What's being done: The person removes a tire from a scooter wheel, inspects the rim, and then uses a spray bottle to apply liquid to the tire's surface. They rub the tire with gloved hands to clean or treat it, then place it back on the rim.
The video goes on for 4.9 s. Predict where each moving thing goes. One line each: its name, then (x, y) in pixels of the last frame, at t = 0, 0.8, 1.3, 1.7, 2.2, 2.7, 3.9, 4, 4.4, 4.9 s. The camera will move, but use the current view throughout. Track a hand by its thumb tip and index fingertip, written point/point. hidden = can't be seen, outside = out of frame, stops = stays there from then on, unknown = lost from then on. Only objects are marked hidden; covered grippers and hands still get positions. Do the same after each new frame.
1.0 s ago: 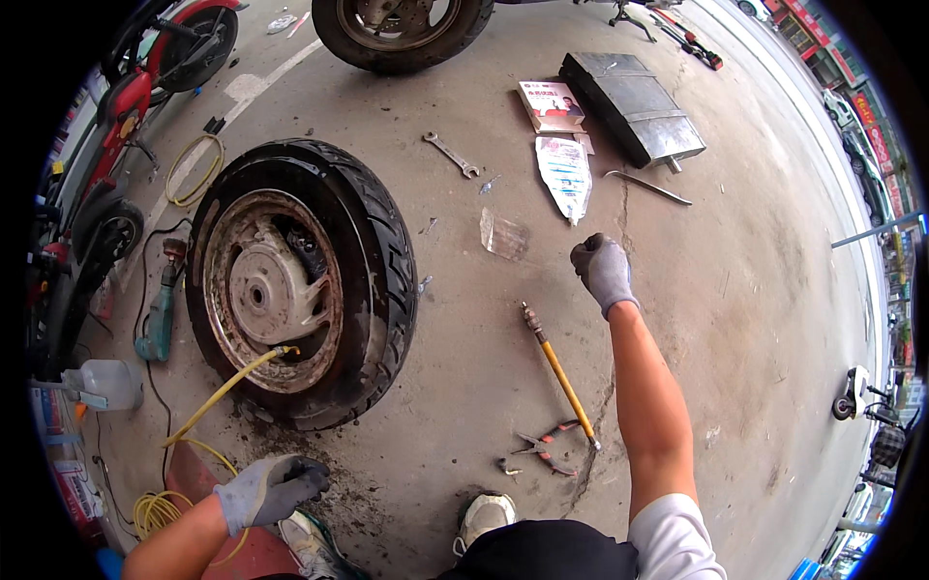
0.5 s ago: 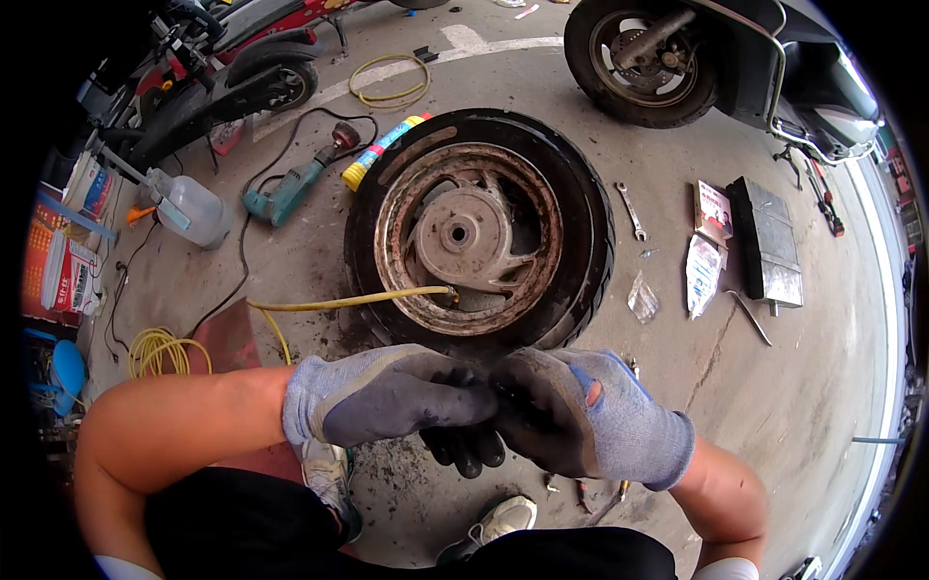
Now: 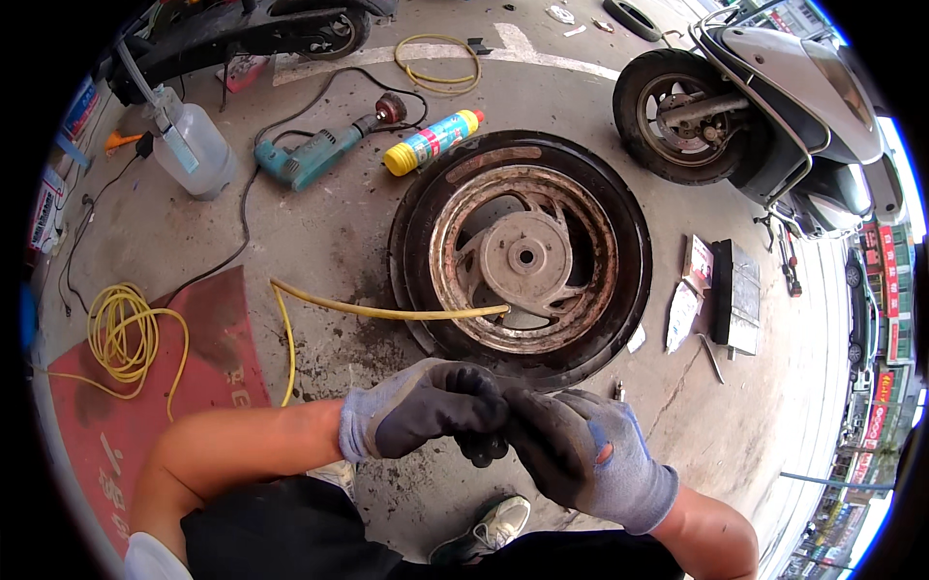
small black valve core tool: hidden hidden hidden hidden (536, 406) (507, 408) (528, 424) (527, 424) (528, 430) hidden
left hand: (496, 413)/(506, 422) (494, 388)/(502, 378) (519, 421)/(526, 354) (512, 426)/(524, 349) (505, 439)/(527, 402) (501, 432)/(522, 399) (502, 442)/(521, 386) (502, 443)/(521, 388) (502, 444)/(526, 392) (505, 437)/(527, 396)
right hand: (526, 440)/(516, 396) (608, 358)/(583, 340) (580, 356)/(551, 333) (564, 376)/(541, 339) (567, 390)/(551, 319) (534, 396)/(528, 374) (547, 414)/(529, 388) (545, 419)/(528, 392) (543, 424)/(527, 395) (523, 412)/(510, 373)

